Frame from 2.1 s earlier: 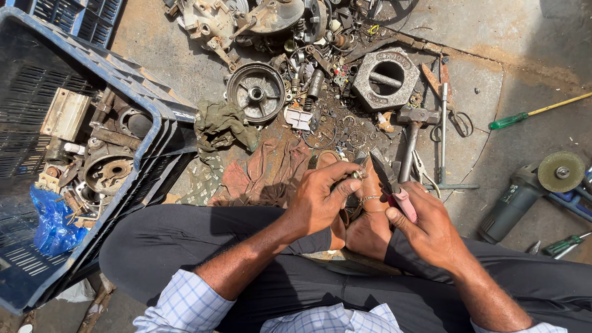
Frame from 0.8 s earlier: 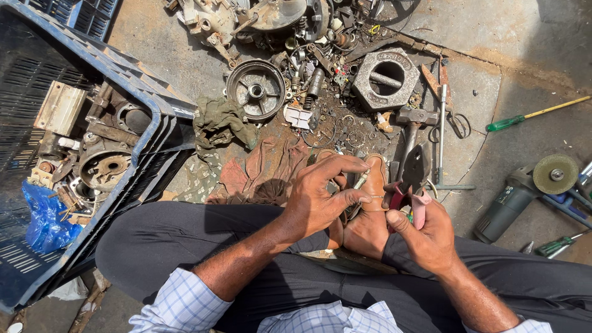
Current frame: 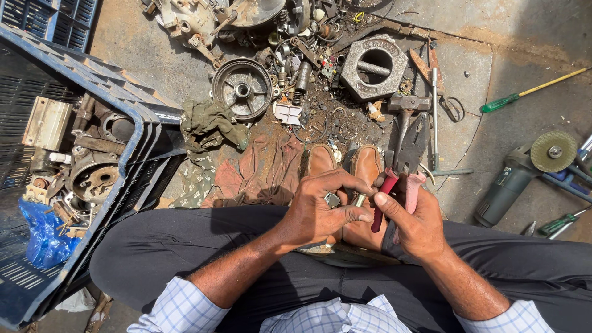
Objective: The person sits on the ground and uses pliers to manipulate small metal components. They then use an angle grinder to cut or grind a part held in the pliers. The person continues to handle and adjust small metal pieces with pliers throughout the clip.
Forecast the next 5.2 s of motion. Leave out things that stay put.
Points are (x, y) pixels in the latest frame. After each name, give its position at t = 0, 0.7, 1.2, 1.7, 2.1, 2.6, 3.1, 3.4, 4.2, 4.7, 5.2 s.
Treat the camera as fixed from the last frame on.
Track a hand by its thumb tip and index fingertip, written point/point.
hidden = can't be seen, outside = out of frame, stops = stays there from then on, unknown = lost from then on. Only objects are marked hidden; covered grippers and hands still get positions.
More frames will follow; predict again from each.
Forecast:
pliers with pink and red handles: (404, 166) (395, 176) (387, 179) (393, 175) (400, 176) (400, 178) (399, 178) (400, 173) (382, 176) (378, 178) (376, 190)
small metal component: (360, 199) (359, 180) (344, 165) (346, 169) (342, 169) (349, 175) (344, 172) (341, 169) (344, 160) (342, 159) (339, 164)
left hand: (368, 218)/(369, 194) (355, 188)/(360, 173) (344, 175)/(350, 160) (347, 178)/(352, 158) (348, 183)/(351, 157) (342, 182)/(350, 173) (338, 181)/(342, 166) (337, 173)/(346, 163) (341, 168)/(346, 175) (340, 167)/(348, 172) (332, 169)/(336, 156)
right hand: (381, 198)/(378, 188) (380, 198)/(384, 193) (390, 193)/(392, 159) (411, 190)/(405, 151) (418, 182)/(422, 151) (416, 181)/(420, 157) (418, 183)/(421, 158) (412, 181)/(414, 151) (387, 194)/(388, 168) (381, 200)/(380, 174) (376, 212)/(379, 205)

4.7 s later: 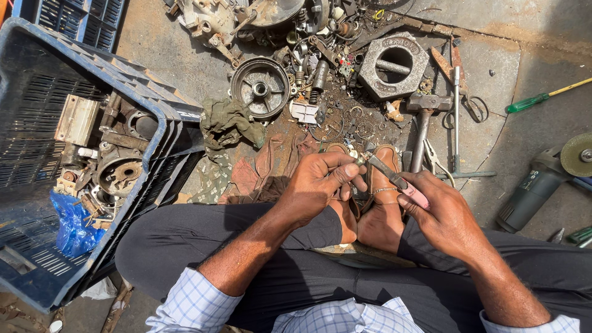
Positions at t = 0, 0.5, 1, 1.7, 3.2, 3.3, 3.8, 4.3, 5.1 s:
pliers with pink and red handles: (396, 179) (393, 192) (394, 196) (392, 187) (389, 186) (390, 185) (388, 187) (394, 165) (363, 182)
small metal component: (359, 159) (356, 165) (358, 164) (353, 160) (355, 159) (355, 159) (356, 162) (358, 157) (344, 146)
left hand: (357, 167)/(365, 172) (348, 169)/(353, 156) (356, 174)/(362, 155) (356, 173)/(357, 154) (352, 169)/(352, 161) (351, 166)/(354, 161) (351, 162)/(357, 176) (350, 164)/(359, 157) (342, 157)/(347, 131)
right hand: (399, 202)/(398, 175) (393, 214)/(396, 207) (392, 218)/(391, 222) (393, 216)/(385, 206) (387, 208)/(387, 196) (387, 210)/(386, 197) (387, 215)/(386, 216) (392, 182)/(406, 171) (362, 204)/(368, 194)

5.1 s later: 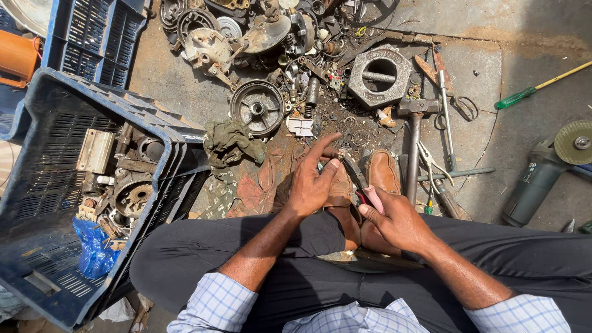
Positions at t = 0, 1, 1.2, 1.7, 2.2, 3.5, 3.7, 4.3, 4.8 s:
pliers with pink and red handles: (362, 187) (360, 192) (361, 192) (362, 193) (367, 194) (363, 196) (366, 178) (354, 164) (376, 138)
small metal component: (338, 154) (335, 156) (336, 155) (338, 158) (339, 170) (330, 175) (345, 149) (340, 120) (368, 94)
left hand: (336, 164)/(339, 139) (336, 155)/(345, 150) (338, 155)/(347, 148) (336, 157)/(345, 153) (339, 163)/(350, 167) (329, 153)/(351, 162) (349, 171)/(355, 170) (359, 160)/(371, 161) (386, 117)/(397, 134)
right hand: (362, 208)/(368, 198) (363, 215)/(363, 220) (363, 214)/(364, 211) (365, 217)/(370, 217) (375, 219)/(371, 197) (364, 216)/(363, 199) (364, 196)/(367, 182) (349, 203)/(365, 160) (545, 225)/outside

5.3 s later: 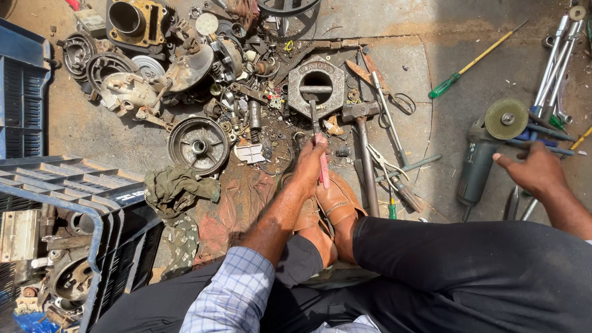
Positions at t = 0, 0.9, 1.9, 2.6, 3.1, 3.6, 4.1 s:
pliers with pink and red handles: (319, 141) (337, 135) (372, 161) (334, 135) (338, 136) stops
small metal component: (312, 102) (325, 100) hidden (322, 112) (325, 112) stops
angle grinder: (483, 150) (479, 122) (415, 119) (384, 108) (372, 106) stops
left hand: (330, 125)/(334, 126) (365, 147)/(358, 134) (410, 179)/(387, 170) (348, 138)/(326, 135) (351, 142)/(331, 138) (353, 143)/(337, 139) (354, 145)/(338, 140)
right hand: (482, 148)/(524, 135) (457, 123)/(455, 106) (459, 91)/(399, 104) (361, 107)/(372, 104) (344, 101)/(364, 97) (338, 107)/(362, 97) (339, 107)/(364, 96)

